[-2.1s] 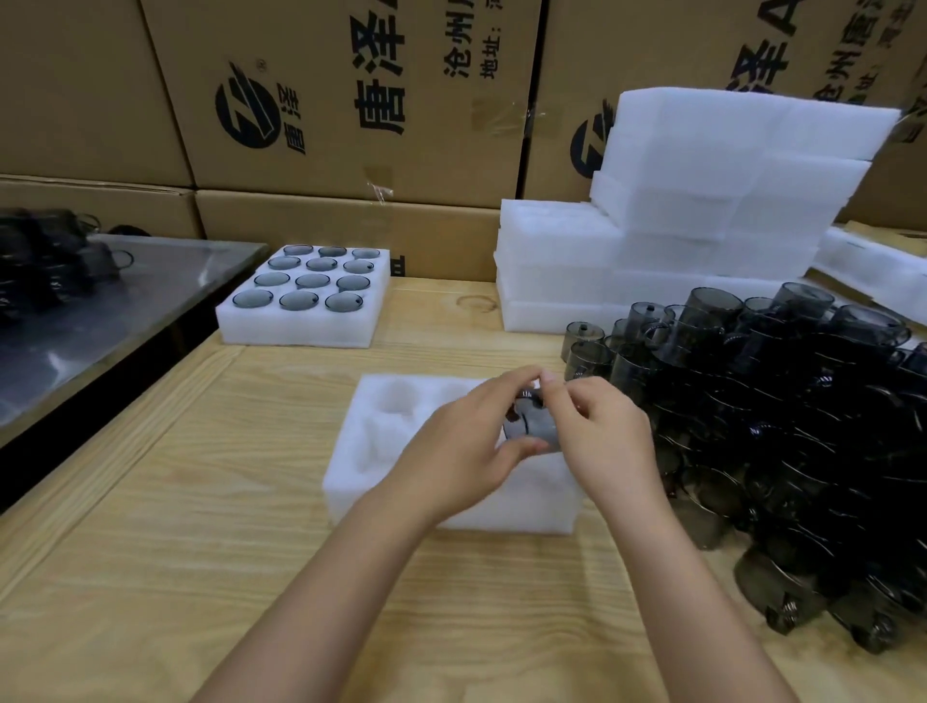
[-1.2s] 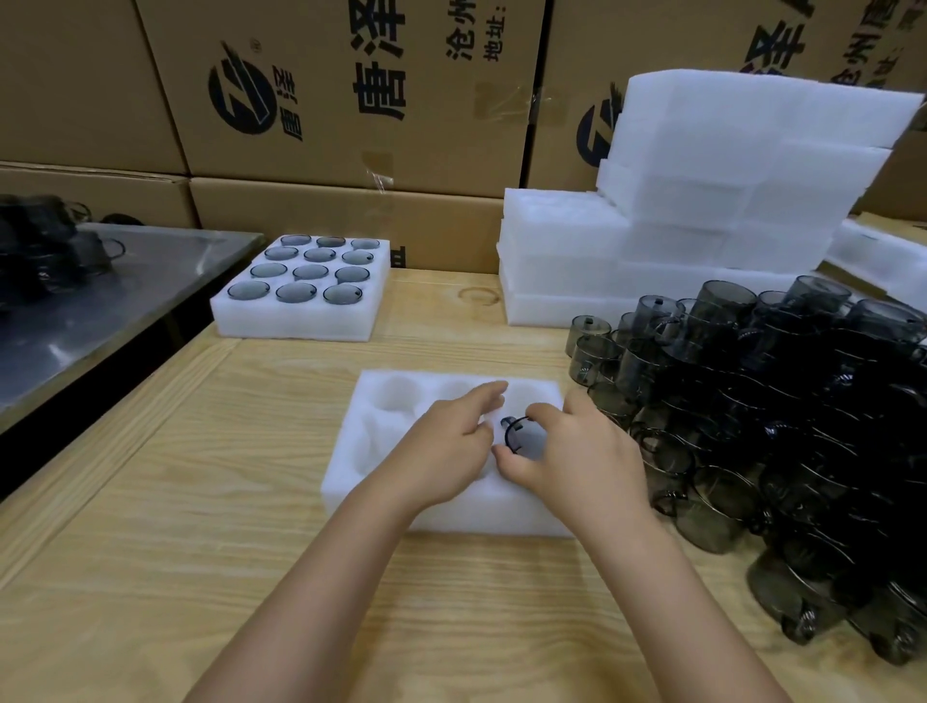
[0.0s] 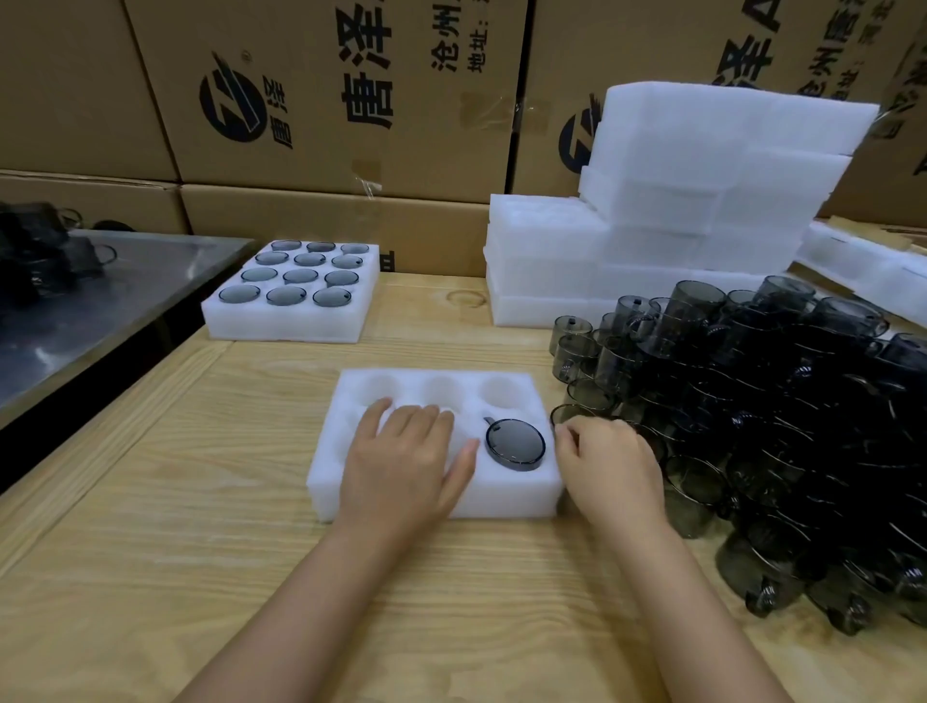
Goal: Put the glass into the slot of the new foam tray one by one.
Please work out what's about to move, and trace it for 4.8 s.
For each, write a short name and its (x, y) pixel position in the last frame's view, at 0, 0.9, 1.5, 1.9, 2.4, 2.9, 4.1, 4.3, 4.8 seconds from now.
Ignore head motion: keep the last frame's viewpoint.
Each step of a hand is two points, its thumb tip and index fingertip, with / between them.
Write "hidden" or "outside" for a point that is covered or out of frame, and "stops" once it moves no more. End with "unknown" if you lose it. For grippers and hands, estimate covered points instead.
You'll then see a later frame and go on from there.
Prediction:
smoky glass mug: (572, 422) (455, 397) (432, 400) (445, 419) (441, 427) (440, 438) stops
smoky glass mug: (690, 496) (690, 496) (690, 496) (690, 496) (690, 496) (690, 496) (632, 501) (624, 502) (609, 505)
left hand: (462, 435)/(436, 426) (432, 413)/(442, 349) (449, 433)/(430, 379) (402, 432)/(409, 354) (396, 427)/(403, 368) (409, 407)/(429, 408) (325, 382)/(362, 382) (304, 376)/(335, 371) (337, 392)/(345, 373)
right hand: (571, 425)/(572, 440) (444, 424)/(474, 400) (394, 411)/(415, 349) (438, 428)/(427, 374) (431, 439)/(416, 389) (416, 420)/(407, 405) (664, 491)/(661, 470) (639, 503)/(621, 468) (594, 508)/(595, 425)

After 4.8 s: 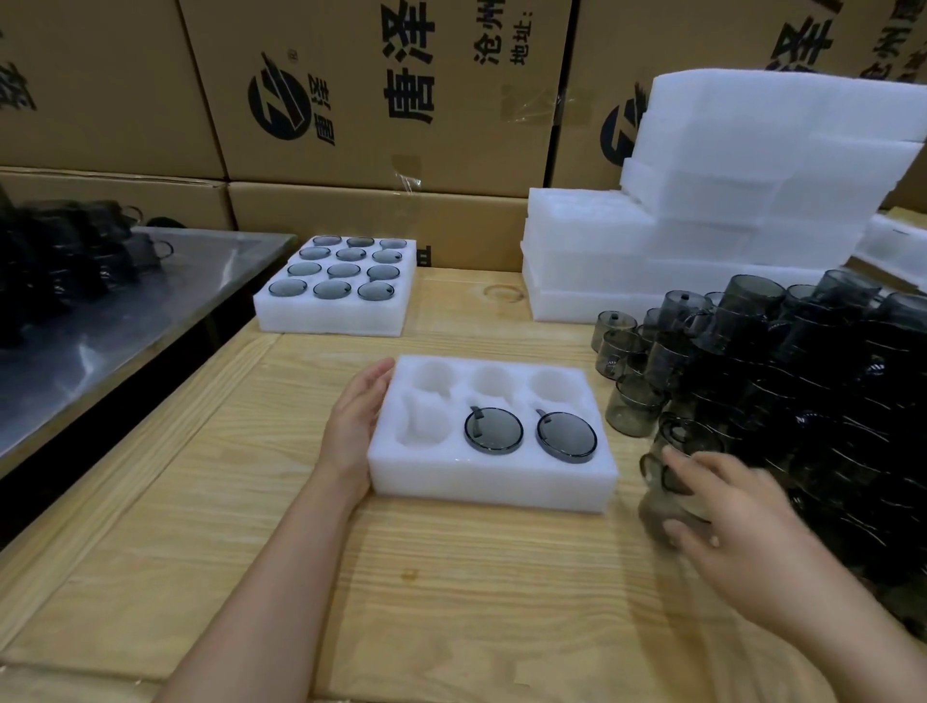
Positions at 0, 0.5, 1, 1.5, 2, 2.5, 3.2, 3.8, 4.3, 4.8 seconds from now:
smoky glass mug: (675, 502) (423, 403) (408, 411) (440, 409) (435, 419) (431, 427) (435, 416) stops
smoky glass mug: hidden hidden hidden hidden hidden hidden hidden (700, 324) (582, 325) (561, 365)
left hand: (390, 384)/(398, 365) (390, 417)/(407, 376) (387, 417)/(402, 378) (429, 355)/(447, 338) (412, 376)/(396, 366) (404, 366)/(377, 353) (350, 399)/(369, 390) (348, 398)/(372, 390) (352, 395)/(373, 388) (366, 394)/(377, 389)
right hand: (655, 505)/(654, 421) (424, 401)/(417, 353) (401, 422)/(415, 413) (411, 424)/(412, 419) (437, 376)/(452, 339) (429, 380)/(445, 357) (749, 397)/(769, 378) (726, 339)/(716, 311) (588, 334)/(582, 326) (550, 354)/(586, 376)

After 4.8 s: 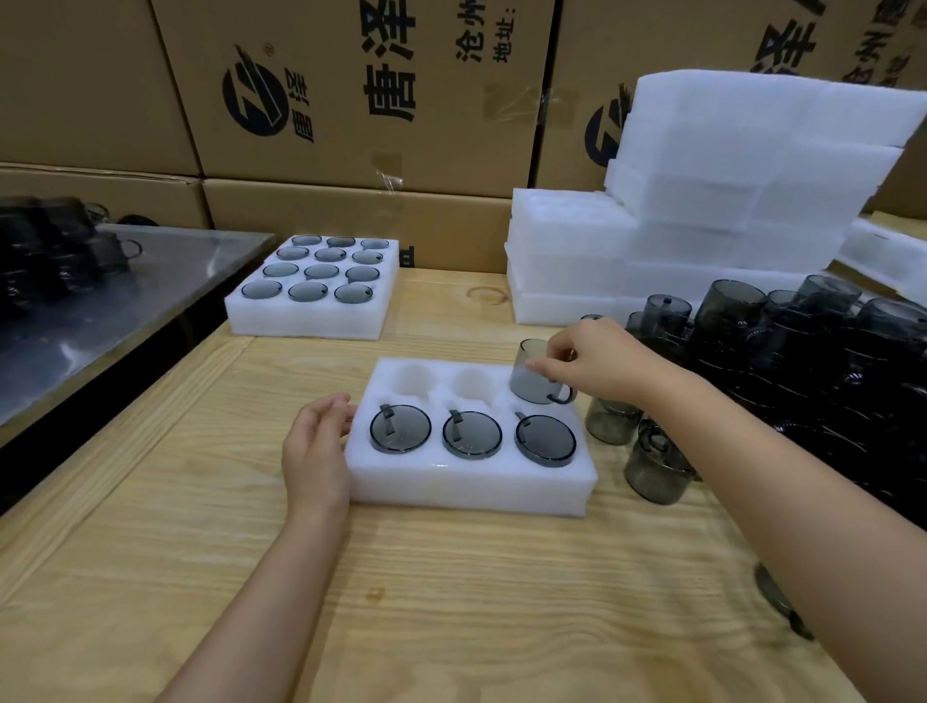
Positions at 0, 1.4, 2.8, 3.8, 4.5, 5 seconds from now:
smoky glass mug: (537, 371) hidden (548, 388) stops
smoky glass mug: hidden hidden (483, 358) (483, 388) stops
left hand: (335, 402)/(347, 397) (350, 412)/(357, 399) (349, 410)/(359, 402) (362, 420)/(371, 404) (512, 348)/(516, 339) (380, 364)/(376, 349)
right hand: (526, 360)/(563, 383) (493, 358)/(509, 339) (458, 334)/(487, 347) (457, 338)/(490, 349) (459, 392)/(453, 339) (593, 400)/(604, 394)

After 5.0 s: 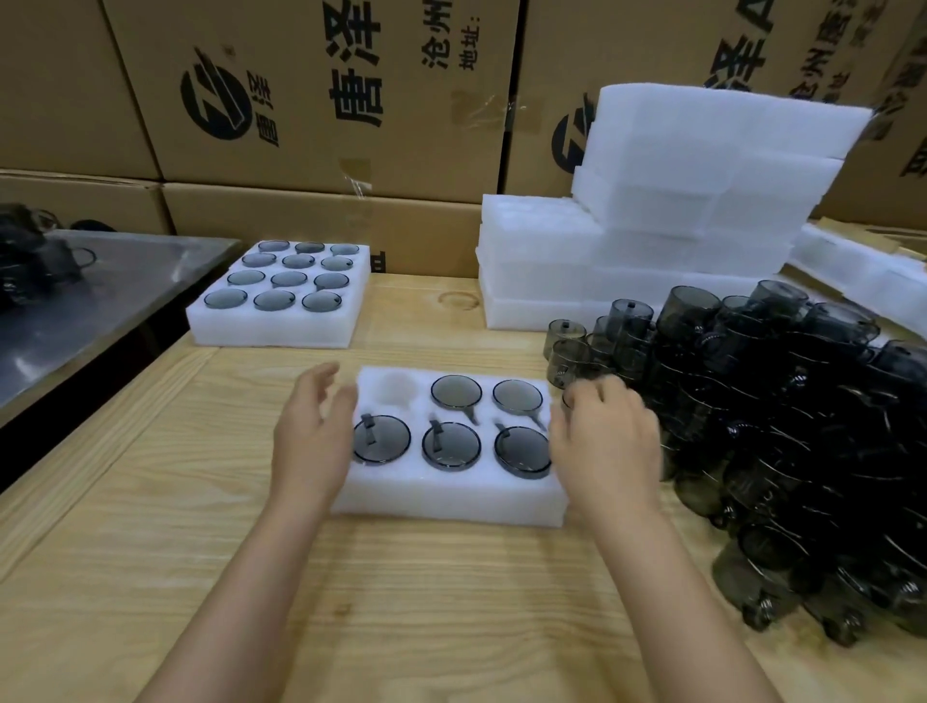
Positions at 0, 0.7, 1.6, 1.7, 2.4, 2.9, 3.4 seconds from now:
smoky glass mug: (602, 467) (590, 446) (377, 369) (378, 371) (391, 382) (394, 389) (397, 395)
left hand: (346, 377)/(343, 361) (345, 422)/(348, 398) (345, 421)/(350, 398) (346, 421)/(350, 398) (351, 430)/(355, 400) (356, 428)/(354, 400) (341, 421)/(350, 403)
right hand: (559, 407)/(570, 401) (575, 438)/(597, 462) (371, 362)/(403, 358) (368, 363)/(398, 347) (368, 380)/(409, 371) (333, 377)/(351, 350) (352, 348)/(364, 362)

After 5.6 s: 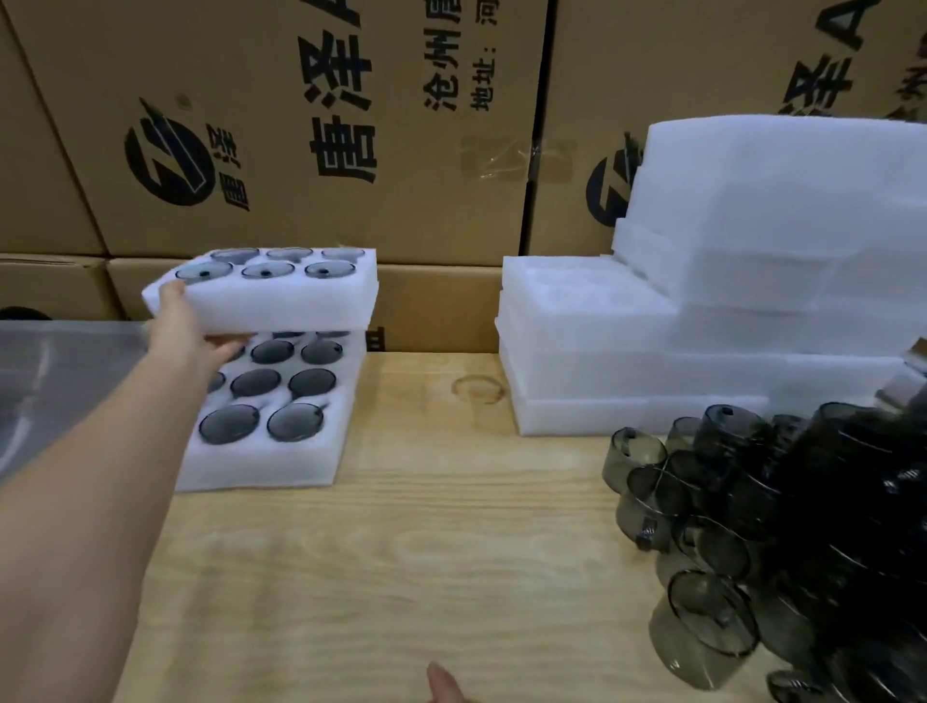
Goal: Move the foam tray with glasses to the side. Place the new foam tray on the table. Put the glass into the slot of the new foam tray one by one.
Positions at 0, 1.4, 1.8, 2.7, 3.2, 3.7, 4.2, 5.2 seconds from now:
white six-slot foam tray: (584, 300) hidden hidden outside outside outside outside outside
smoky glass mug: (702, 626) (702, 626) (702, 626) (702, 626) (702, 626) (709, 655) outside hidden

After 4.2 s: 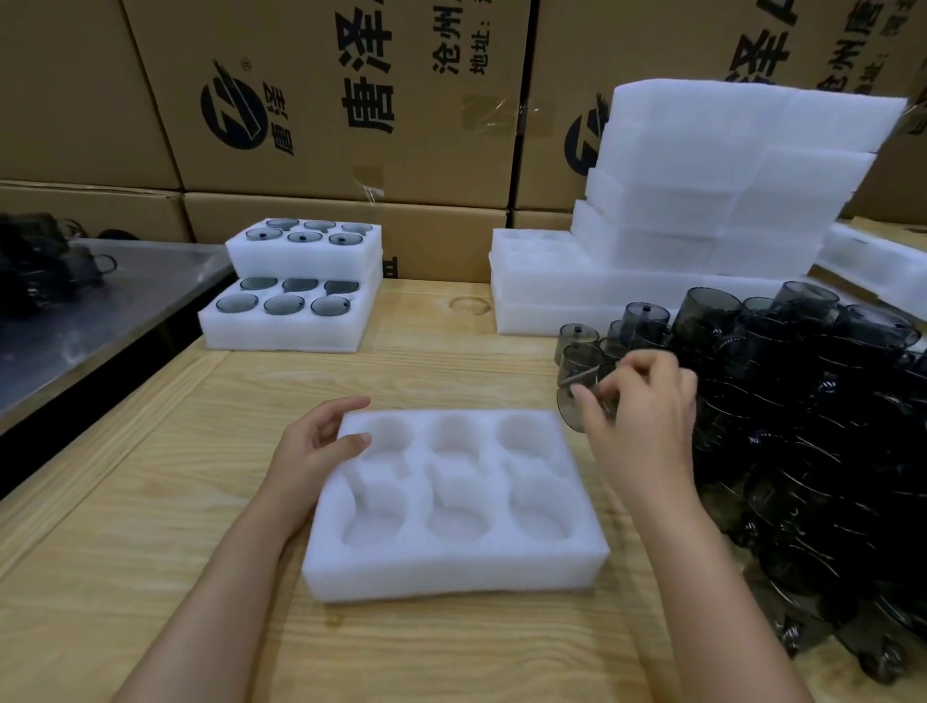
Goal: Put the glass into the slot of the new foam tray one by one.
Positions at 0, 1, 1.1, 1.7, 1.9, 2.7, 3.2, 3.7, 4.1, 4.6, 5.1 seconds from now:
white six-slot foam tray: (455, 497) (457, 498) (454, 498) (462, 493) (467, 491) (468, 494) (470, 494) (477, 493) (480, 497) (470, 499) (473, 501)
smoky glass mug: (587, 403) hidden hidden (540, 436) stops
smoky glass mug: hidden hidden hidden hidden hidden (732, 352) (539, 368) (476, 419) (474, 432) (465, 436) (478, 436)
left hand: (374, 445)/(373, 403) (367, 445)/(377, 403) (367, 444)/(377, 402) (369, 415)/(379, 395) (371, 418)/(382, 396) (373, 419)/(383, 398) (374, 416)/(383, 395) (378, 415)/(389, 393) (384, 418)/(393, 397) stops
right hand: (580, 389)/(596, 406) (464, 415)/(489, 390) (454, 417)/(484, 379) (592, 371)/(600, 354) (754, 343)/(789, 310) (755, 337)/(745, 313) (543, 349)/(559, 382) (479, 419)/(502, 438) (447, 434)/(490, 446) (424, 435)/(438, 395) (799, 338)/(858, 317)

